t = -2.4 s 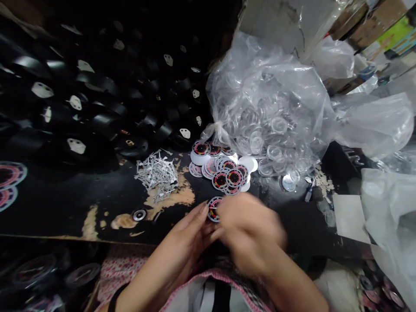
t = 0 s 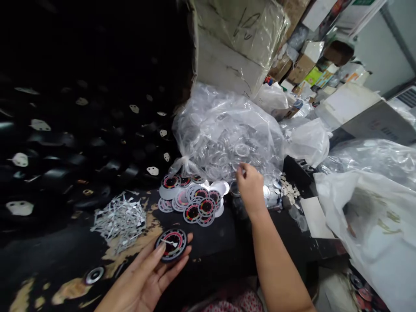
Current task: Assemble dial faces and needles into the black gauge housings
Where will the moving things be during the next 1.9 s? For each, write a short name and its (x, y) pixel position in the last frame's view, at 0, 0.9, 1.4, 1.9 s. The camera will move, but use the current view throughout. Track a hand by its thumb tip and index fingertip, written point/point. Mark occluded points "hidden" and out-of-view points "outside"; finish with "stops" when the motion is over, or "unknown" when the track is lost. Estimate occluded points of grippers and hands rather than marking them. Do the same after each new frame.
black gauge housing: (172, 245) (177, 256) outside outside
red and black dial face: (172, 244) hidden hidden outside
clear plastic gauge cover: (242, 171) (178, 258) outside outside
left hand: (165, 237)/(171, 227) (184, 256)/(187, 226) outside/(124, 284) outside/(29, 291)
right hand: (238, 169)/(236, 164) (180, 220)/(185, 240) (78, 293)/(110, 305) unknown

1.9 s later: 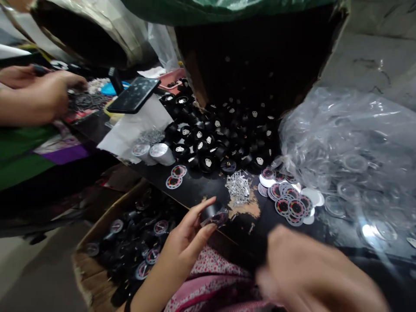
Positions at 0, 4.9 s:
left hand: (212, 220)/(214, 200) (237, 206)/(253, 202)
right hand: (250, 250)/(233, 233) (280, 213)/(276, 209)

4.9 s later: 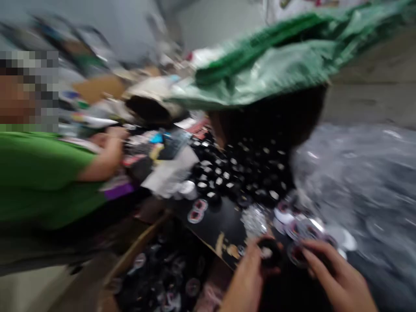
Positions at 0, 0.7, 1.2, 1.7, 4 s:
black gauge housing: (269, 253) (291, 265) (281, 267) (226, 240) (272, 251)
red and black dial face: (299, 254) (296, 267) (282, 270) (225, 241) (272, 251)
left hand: (254, 243)/(271, 238) (284, 264)/(283, 248) (283, 272)/(282, 259) (229, 240)/(228, 232) (277, 254)/(277, 248)
right hand: (299, 253)/(296, 249) (301, 260)/(300, 256) (289, 265)/(287, 257) (258, 239)/(251, 248) outside/(408, 291)

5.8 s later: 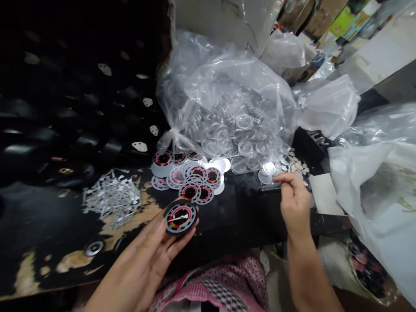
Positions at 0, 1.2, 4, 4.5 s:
black gauge housing: (180, 218) (169, 225) hidden hidden
red and black dial face: (180, 218) (170, 224) hidden hidden
white gauge needle: (181, 218) (171, 224) hidden hidden
left hand: (168, 217)/(180, 208) (171, 216)/(175, 209) (2, 119)/outside (42, 168)/(48, 151)
right hand: (282, 183)/(274, 183) (231, 151)/(228, 143) (190, 206)/(189, 181) (199, 199)/(191, 184)

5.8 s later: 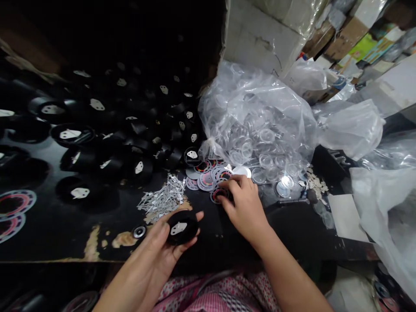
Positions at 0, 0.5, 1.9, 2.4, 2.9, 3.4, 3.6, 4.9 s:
black gauge housing: (181, 228) (192, 211) (132, 218) (159, 220) (183, 215) (186, 218) stops
red and black dial face: (220, 195) (196, 211) (132, 217) (159, 219) (183, 215) (188, 220) stops
white gauge needle: hidden hidden hidden (187, 215) (190, 220) (191, 222) (193, 224) (191, 220)
left hand: (171, 217)/(186, 207) (184, 206)/(192, 197) (127, 219)/(134, 209) (159, 219)/(168, 207) (183, 214)/(183, 200) (192, 220)/(190, 207) (195, 223)/(191, 210) (187, 218)/(188, 210)
right hand: (220, 194)/(220, 187) (206, 202)/(205, 203) (178, 211)/(181, 213) (189, 214)/(193, 215) (195, 220)/(194, 225) (199, 219)/(199, 229) (199, 222)/(201, 231) (305, 195)/(296, 197)

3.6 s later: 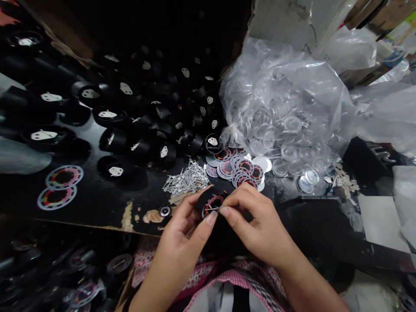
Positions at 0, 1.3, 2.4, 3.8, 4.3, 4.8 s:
black gauge housing: (211, 205) (209, 205) (235, 211) (229, 204) (226, 209) (234, 204)
red and black dial face: (213, 206) (209, 205) (234, 208) (230, 205) (226, 208) (234, 202)
white gauge needle: (215, 209) (211, 205) hidden hidden hidden (234, 202)
clear plastic gauge cover: hidden hidden hidden hidden (276, 172) (269, 189)
left hand: (218, 208)/(213, 196) (208, 203)/(208, 195) (240, 208)/(241, 203) (230, 204)/(227, 197) (235, 204)/(228, 200) (224, 196)/(233, 198)
right hand: (221, 208)/(223, 217) (340, 191)/(328, 193) (261, 213)/(244, 232) (235, 205)/(234, 209) (272, 175)/(274, 160) (270, 183)/(261, 172)

